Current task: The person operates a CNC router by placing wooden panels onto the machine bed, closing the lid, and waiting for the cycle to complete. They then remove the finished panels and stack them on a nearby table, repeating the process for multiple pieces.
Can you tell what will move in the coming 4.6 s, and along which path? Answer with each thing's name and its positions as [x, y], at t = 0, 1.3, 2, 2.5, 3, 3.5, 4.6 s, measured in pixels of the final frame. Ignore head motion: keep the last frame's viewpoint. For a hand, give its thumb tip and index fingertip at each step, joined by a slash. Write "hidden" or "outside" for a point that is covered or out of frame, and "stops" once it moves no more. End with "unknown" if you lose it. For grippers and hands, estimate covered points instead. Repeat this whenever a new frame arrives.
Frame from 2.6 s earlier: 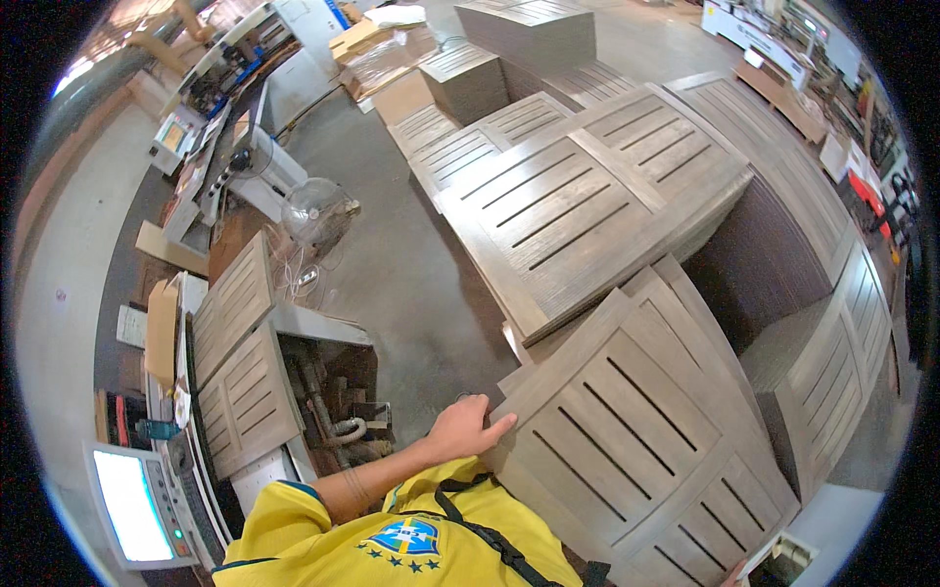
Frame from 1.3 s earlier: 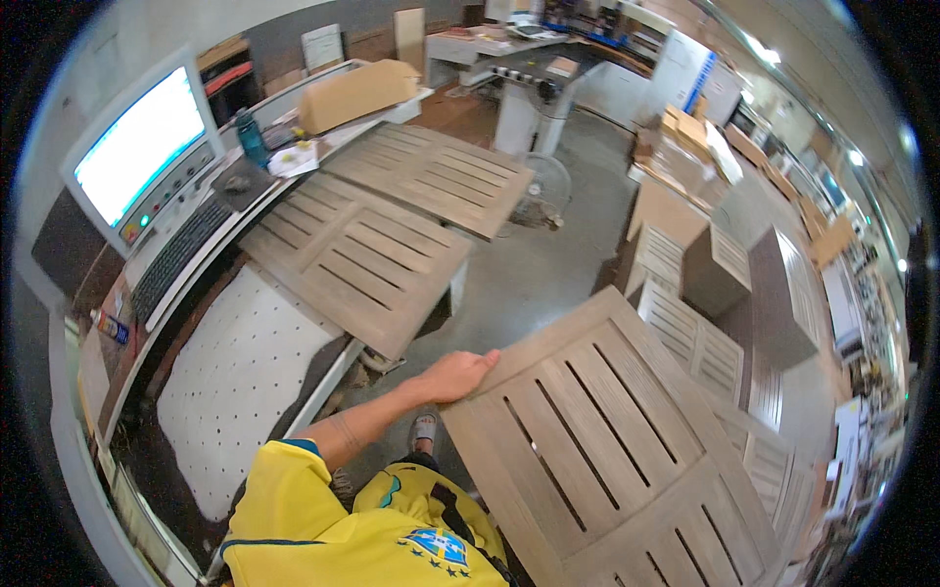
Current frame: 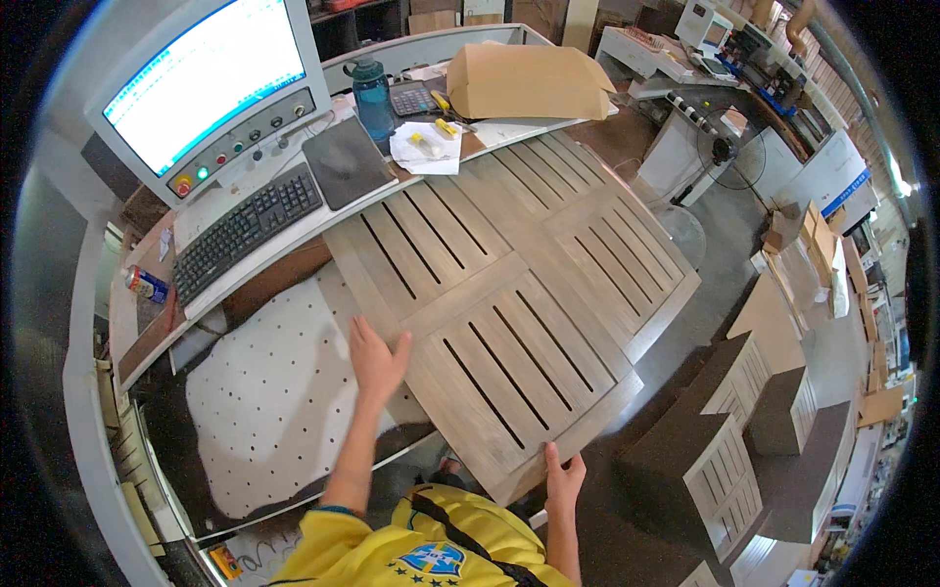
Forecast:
slotted grey-brown wooden panel: [470, 316] [446, 292] [432, 334] stops
left hand: [405, 335]/[363, 316] [474, 445]/[464, 443] outside unknown
right hand: [554, 443]/[554, 445] [565, 362]/[539, 353] [432, 459]/[429, 463] [396, 460]/[392, 464] [393, 459]/[390, 464] [405, 457]/[401, 460] outside

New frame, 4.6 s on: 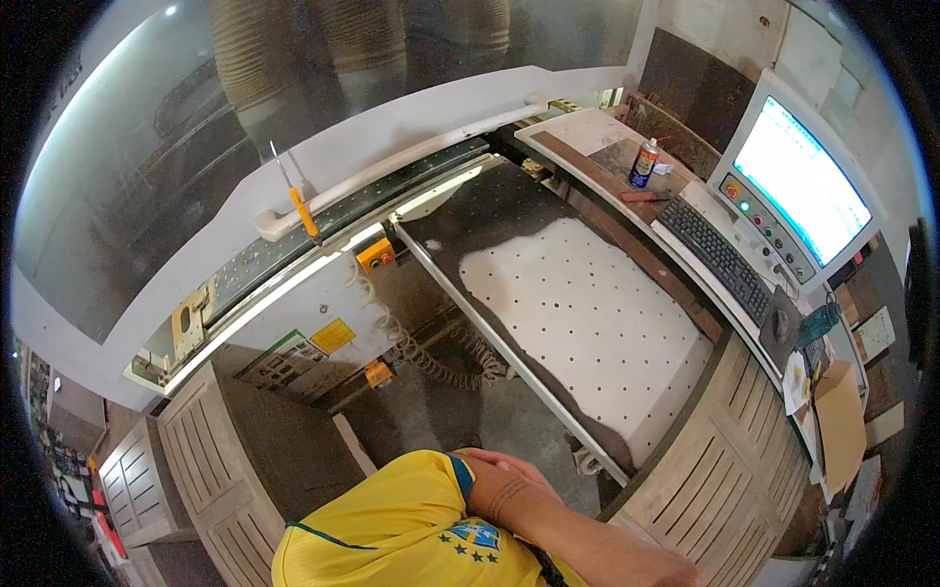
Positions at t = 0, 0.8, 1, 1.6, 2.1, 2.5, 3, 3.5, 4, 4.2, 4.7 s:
slotted grey-brown wooden panel: hidden hidden hidden [536, 227] [562, 252] [541, 303] [552, 333] [673, 484] outside outside [731, 578]
left hand: outside outside outside [601, 371]/[615, 350] [584, 360]/[592, 335] [532, 408]/[531, 381] [459, 334]/[455, 338] [557, 457]/[557, 456] [669, 572]/[668, 562] outside/[678, 580] outside
right hand: [501, 465]/[476, 456] [490, 464]/[471, 456] [488, 465]/[468, 457] [573, 468]/[577, 456] [585, 473]/[592, 462] [575, 466]/[574, 463] [596, 468]/[605, 469] outside outside outside outside

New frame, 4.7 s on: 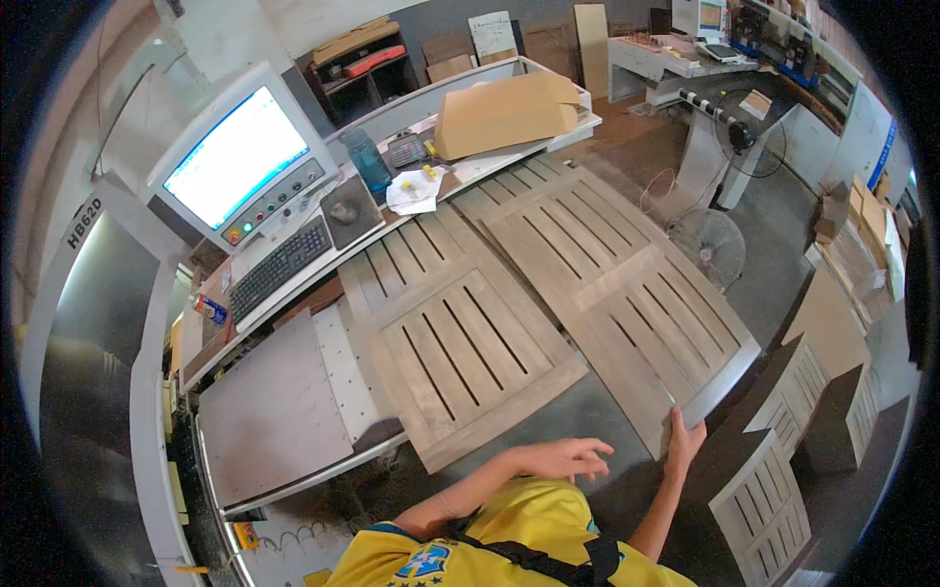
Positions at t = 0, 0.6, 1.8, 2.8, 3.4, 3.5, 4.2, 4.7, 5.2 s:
slotted grey-brown wooden panel: [444, 320] [425, 325] [389, 376] [261, 453] [266, 424] [260, 424] [223, 443] [219, 429] [218, 422]
slotted grey-brown wooden panel: [614, 286] [565, 246] [572, 232] stops
left hand: [597, 464]/[607, 449] [417, 420]/[388, 402] [384, 478]/[375, 478] [324, 506]/[333, 503] [292, 469]/[277, 460] [289, 470]/[274, 464] [264, 489]/[240, 494] [265, 467]/[239, 474] [261, 476]/[231, 482]
right hand: [676, 407]/[681, 407] [626, 330]/[636, 333] [518, 436]/[536, 414] [347, 458]/[342, 427] [371, 386]/[376, 360] [362, 393]/[367, 365] [296, 459]/[283, 427] [303, 450]/[289, 411] [298, 474]/[289, 428]

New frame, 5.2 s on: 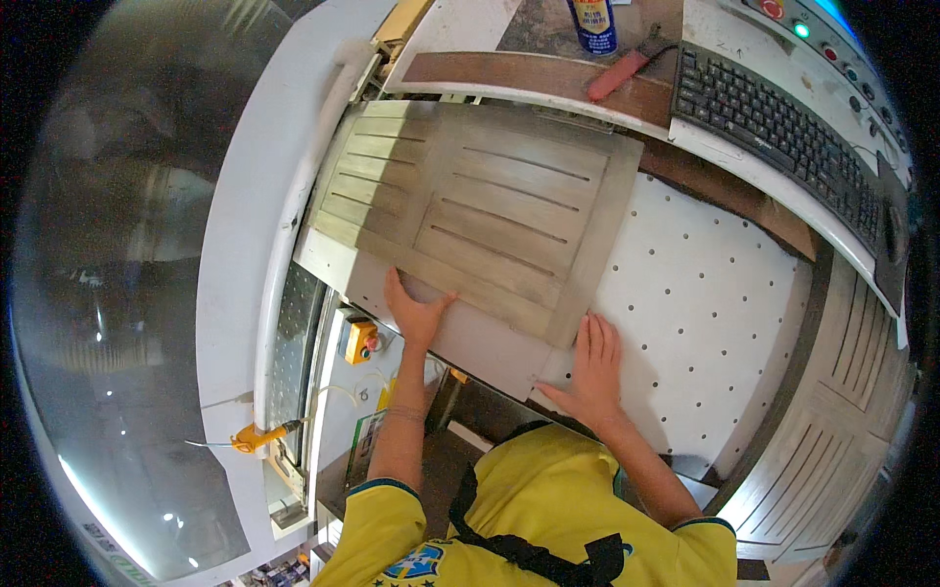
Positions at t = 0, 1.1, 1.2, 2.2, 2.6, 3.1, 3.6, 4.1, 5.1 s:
slotted grey-brown wooden panel: [455, 208] [446, 199] [445, 200] [453, 191] [435, 205] [435, 205] [435, 205] [435, 205] hidden
left hand: [453, 294]/[392, 269] [431, 295]/[390, 271] [433, 296]/[391, 272] [420, 258]/[391, 250] [416, 249]/[403, 240] [434, 300]/[427, 285] [617, 508]/[622, 499] outside [826, 504]/[839, 482]
right hand: [541, 385]/[586, 320] [539, 349]/[564, 302] [541, 348]/[564, 302] [541, 333]/[563, 291] [565, 435]/[584, 413] [560, 493]/[577, 478] [622, 522]/[638, 509] [677, 571]/[687, 565] [796, 562]/[807, 561]

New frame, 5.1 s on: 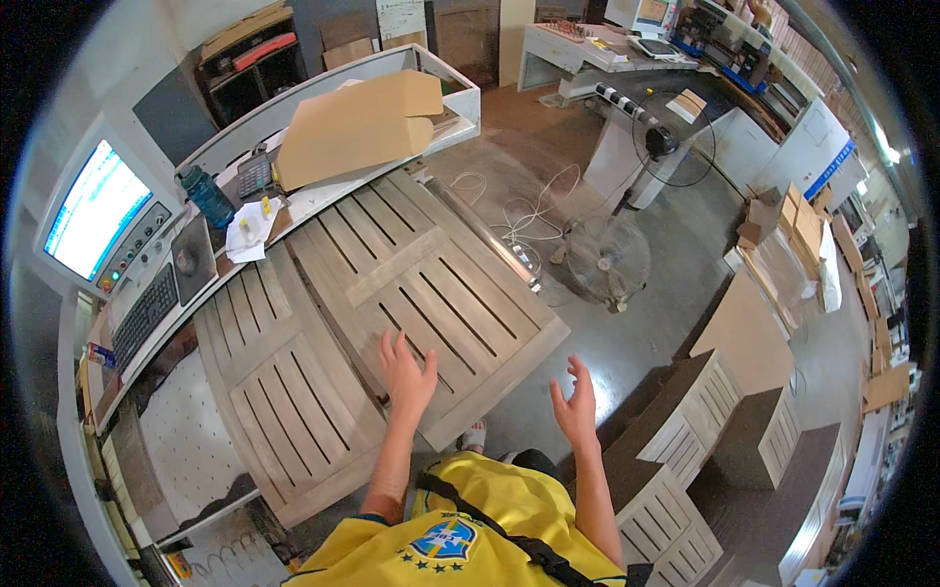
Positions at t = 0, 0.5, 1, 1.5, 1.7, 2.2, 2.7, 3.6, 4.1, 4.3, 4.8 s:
slotted grey-brown wooden panel: [416, 291] [410, 284] [508, 350] [536, 362] [577, 399] [670, 472] [653, 500] [640, 511] [657, 523] [662, 529] [663, 531]
left hand: [430, 353]/[401, 333] [439, 357]/[423, 338] [386, 270]/[355, 261] [444, 243]/[425, 252] [506, 268]/[480, 273] [713, 337]/[691, 320] [743, 432]/[738, 408] [692, 541]/[693, 530] [701, 519]/[707, 507] stops
right hand: [555, 382]/[573, 357] [500, 370]/[509, 375] [623, 419]/[614, 425] [611, 443]/[603, 453] [629, 485]/[618, 496] [628, 566]/[609, 570] [549, 555]/[519, 549] [566, 465]/[558, 447] [612, 480]/[588, 465] [624, 482]/[607, 476] [615, 494]/[596, 493]

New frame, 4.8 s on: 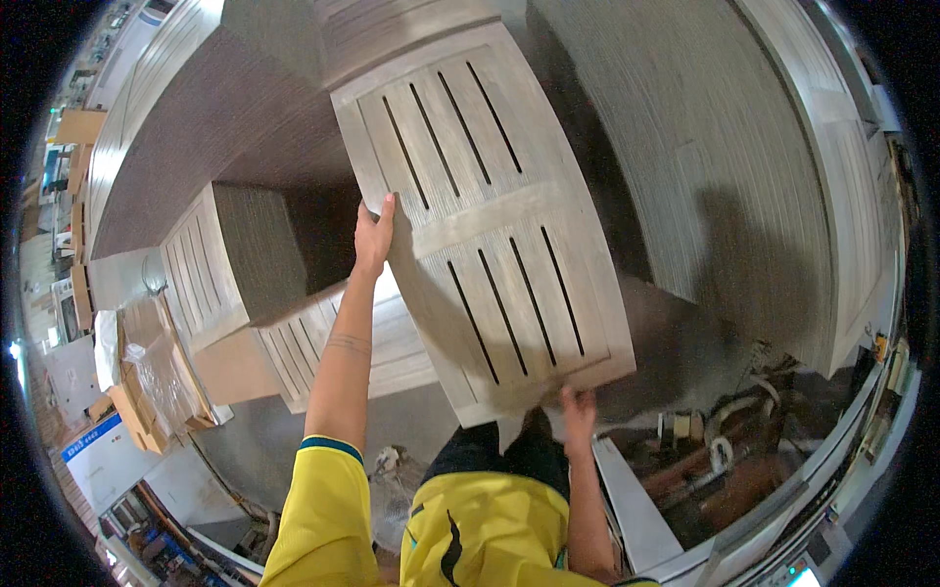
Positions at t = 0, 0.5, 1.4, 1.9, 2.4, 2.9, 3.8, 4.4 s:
slotted grey-brown wooden panel: [485, 223] [484, 224] [458, 245] [455, 250] [464, 262] [482, 235] [488, 196] [488, 196]
left hand: [391, 196]/[377, 202] [459, 383]/[456, 388] [363, 162]/[356, 191] [368, 163]/[366, 185] [370, 157]/[362, 179] [449, 394]/[455, 412] [508, 409]/[512, 420] [539, 474]/[539, 465]
right hand: [566, 387]/[577, 377] [612, 350]/[616, 349] [528, 113]/[541, 117] [500, 54]/[514, 51] [499, 42]/[502, 36] [613, 363]/[620, 350] [611, 355]/[608, 345] [603, 450]/[602, 453]

